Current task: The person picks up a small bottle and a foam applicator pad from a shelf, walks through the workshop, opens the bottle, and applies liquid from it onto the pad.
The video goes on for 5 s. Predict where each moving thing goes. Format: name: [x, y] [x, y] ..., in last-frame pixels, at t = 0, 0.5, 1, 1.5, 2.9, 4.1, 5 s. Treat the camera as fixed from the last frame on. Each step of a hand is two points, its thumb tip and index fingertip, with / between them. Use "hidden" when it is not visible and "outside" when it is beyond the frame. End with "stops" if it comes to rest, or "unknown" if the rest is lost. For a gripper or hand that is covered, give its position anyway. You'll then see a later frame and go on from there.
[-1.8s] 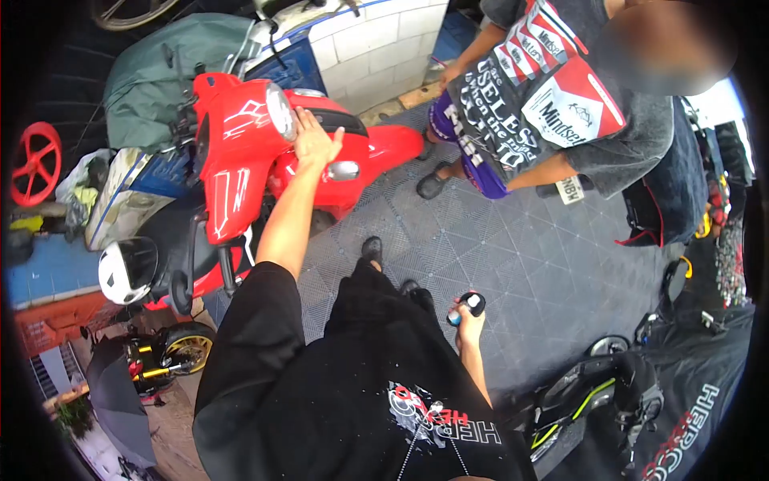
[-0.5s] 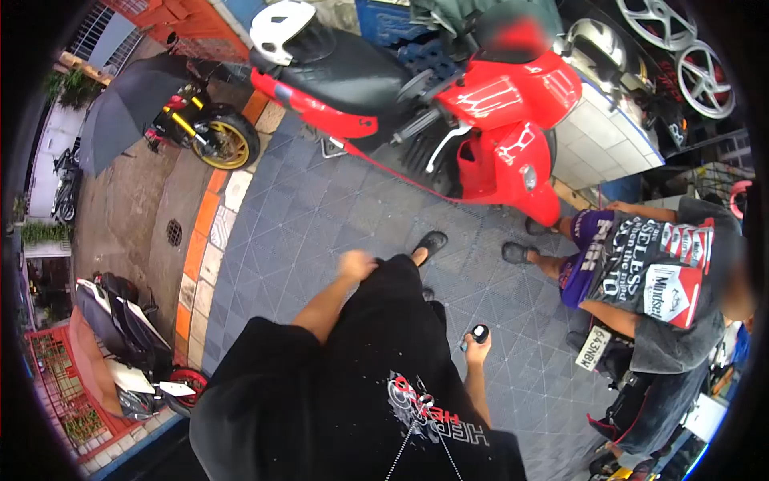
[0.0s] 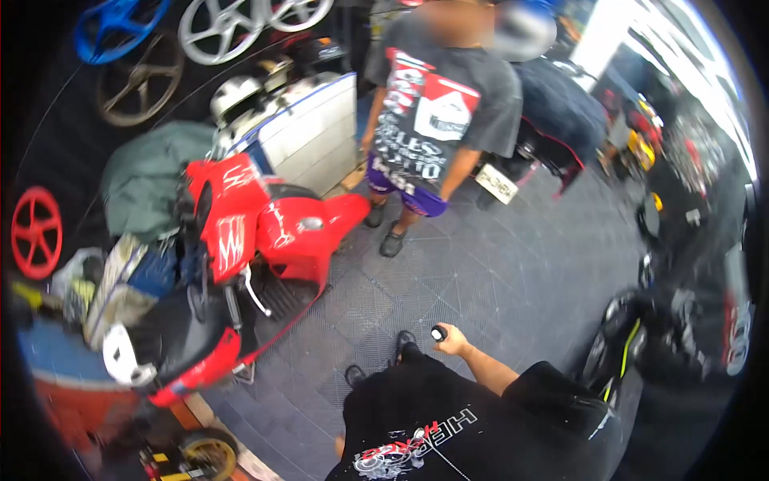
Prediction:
small bottle with white cap and blue label: [436, 334] [437, 376] [396, 352] [400, 283] [279, 212] [428, 282] [417, 279]
round black foam applicator pad: [440, 333] [440, 376] [398, 346] [401, 277] [280, 207] [421, 275] [418, 275]
left hand: [333, 418]/[333, 421] [299, 287]/[293, 278] [253, 290]/[213, 287] [244, 286]/[233, 302] [235, 301]/[235, 310] [232, 299]/[228, 305] [238, 297]/[236, 306]
right hand: [434, 348]/[435, 334] [428, 387]/[431, 375] [399, 363]/[387, 345] [393, 301]/[374, 272] [287, 216]/[276, 207] [421, 288]/[417, 287] [422, 286]/[423, 279]

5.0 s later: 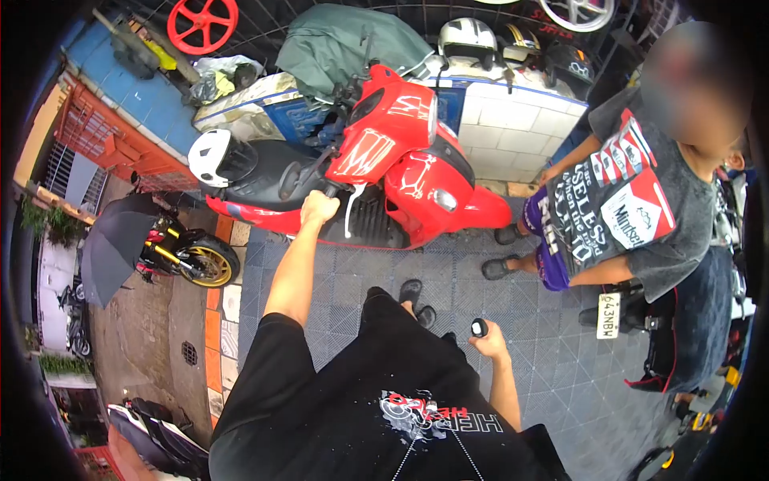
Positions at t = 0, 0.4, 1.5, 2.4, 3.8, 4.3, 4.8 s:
small bottle with white cap and blue label: [476, 329] [446, 331] [431, 346] [425, 347] [419, 340] [411, 344] [405, 342]
round black foam applicator pad: [479, 327] [448, 327] [434, 341] [427, 341] [421, 334] [413, 339] [408, 337]
left hand: [333, 203]/[327, 206] [337, 204]/[330, 206] [341, 209]/[339, 216] stops
right hand: [472, 339]/[479, 334] [439, 342]/[437, 333] [438, 361]/[431, 346] [432, 358]/[423, 342] [425, 352]/[416, 335] [420, 355]/[414, 339] [414, 356]/[406, 341]

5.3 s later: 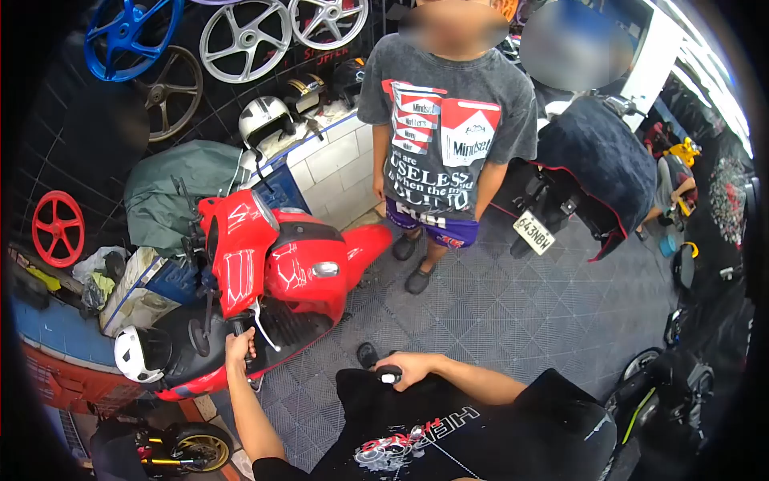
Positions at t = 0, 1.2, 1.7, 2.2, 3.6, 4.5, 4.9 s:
small bottle with white cap and blue label: [388, 379] [335, 374] [326, 383] [235, 337] [342, 363] [334, 352] [327, 357]
round black foam applicator pad: [389, 373] [338, 369] [331, 283] [377, 355] [360, 359] [363, 359] [357, 348]
left hand: [252, 328]/[250, 338] [322, 367]/[330, 349] [307, 375]/[325, 371] [203, 351]/[239, 320] [357, 364]/[354, 364] [354, 346]/[349, 348] [335, 350]/[335, 347]
right hand: [396, 388]/[382, 376] [332, 381]/[320, 360] [337, 279]/[324, 272] [376, 349]/[371, 349] [354, 372]/[341, 344] [346, 370]/[323, 315] [362, 366]/[338, 326]

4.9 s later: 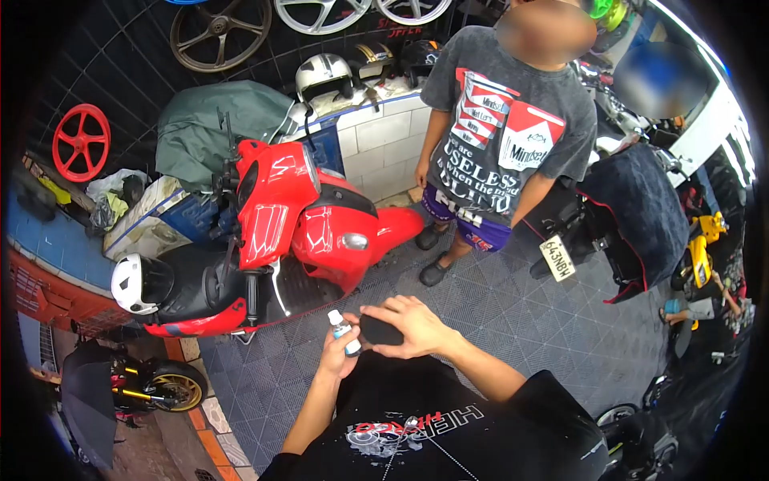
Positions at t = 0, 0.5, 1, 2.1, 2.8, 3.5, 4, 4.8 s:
small bottle with white cap and blue label: [345, 333] [333, 317] [333, 323] [355, 341] [350, 319] [364, 327] [366, 333] hidden
round black foam applicator pad: [380, 331] [348, 352] [365, 354] [423, 275] [348, 350] [364, 359] [367, 365] [376, 359]
left hand: [355, 328]/[355, 324] [313, 314]/[341, 312] [318, 314]/[350, 315] [336, 320]/[361, 325] [338, 315]/[358, 319] [354, 331]/[370, 324] [357, 333]/[375, 332] [367, 338]/[389, 335]
right hand: [381, 350]/[368, 305] [359, 375]/[334, 359] [377, 369]/[352, 363] [426, 292]/[429, 258] [361, 365]/[340, 347] [371, 376]/[354, 361] [372, 379]/[354, 369] [379, 376]/[369, 355]

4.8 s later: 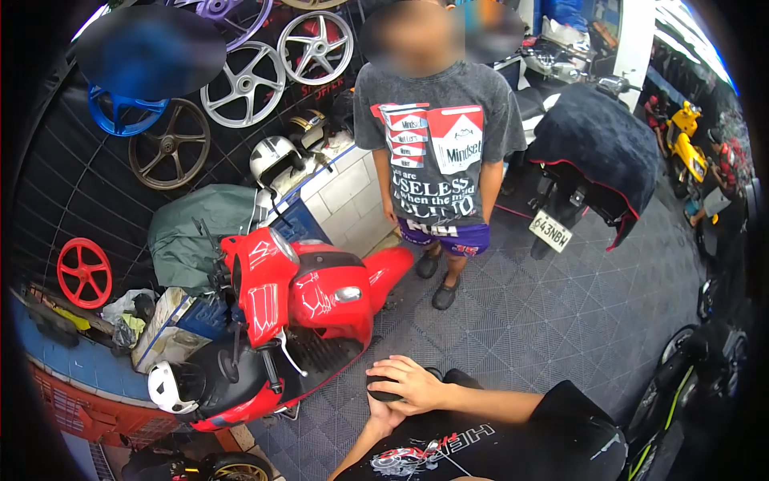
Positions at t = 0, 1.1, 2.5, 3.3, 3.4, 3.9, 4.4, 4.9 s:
small bottle with white cap and blue label: hidden [403, 412] [438, 454] [609, 436] [634, 419] [650, 380] [639, 387] [631, 392]
round black foam applicator pad: [384, 388] [407, 404] [450, 449] [629, 421] [653, 402] [665, 361] [719, 259] [679, 268]
left hand: [374, 373]/[393, 364] [422, 411]/[415, 403] [442, 458]/[439, 437] [610, 451]/[602, 446] [631, 437]/[622, 432] [658, 386]/[654, 379] [675, 304]/[665, 302] [626, 376]/[628, 383]
right hand: [389, 402]/[371, 386] [403, 410]/[403, 401] [436, 451]/[450, 439] [622, 416]/[620, 419] [646, 397]/[644, 401] [660, 361]/[661, 357] [715, 258]/[714, 250] [680, 267]/[673, 270]

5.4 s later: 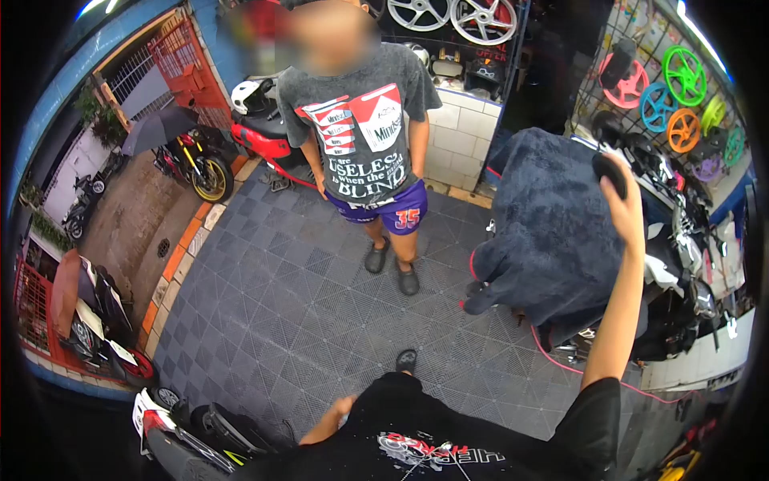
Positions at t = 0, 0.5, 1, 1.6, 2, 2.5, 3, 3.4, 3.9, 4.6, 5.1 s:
small bottle with white cap and blue label: [321, 360] [404, 277] [393, 359] [400, 350] [401, 360] [413, 358] [525, 142] [527, 154] stops
round black foam applicator pad: [609, 176] [568, 136] [550, 113] [563, 111] [570, 114] [557, 150] [575, 159] [593, 161] [600, 161] [606, 165] [598, 170]
left hand: [359, 395]/[354, 402] [407, 294]/[454, 275] [401, 369]/[403, 361] [408, 361]/[411, 348] [409, 372]/[412, 358] [426, 371]/[425, 357] [551, 153]/[543, 155] [549, 161]/[541, 162] stops
right hand: [604, 184]/[604, 162] [572, 127]/[573, 133] [548, 109]/[557, 115] [557, 112]/[565, 115] [564, 115]/[571, 115] [559, 160]/[553, 125] [572, 164]/[573, 143] [578, 163]/[590, 151] [589, 147]/[590, 150] [599, 148]/[595, 159] [609, 148]/[596, 174]

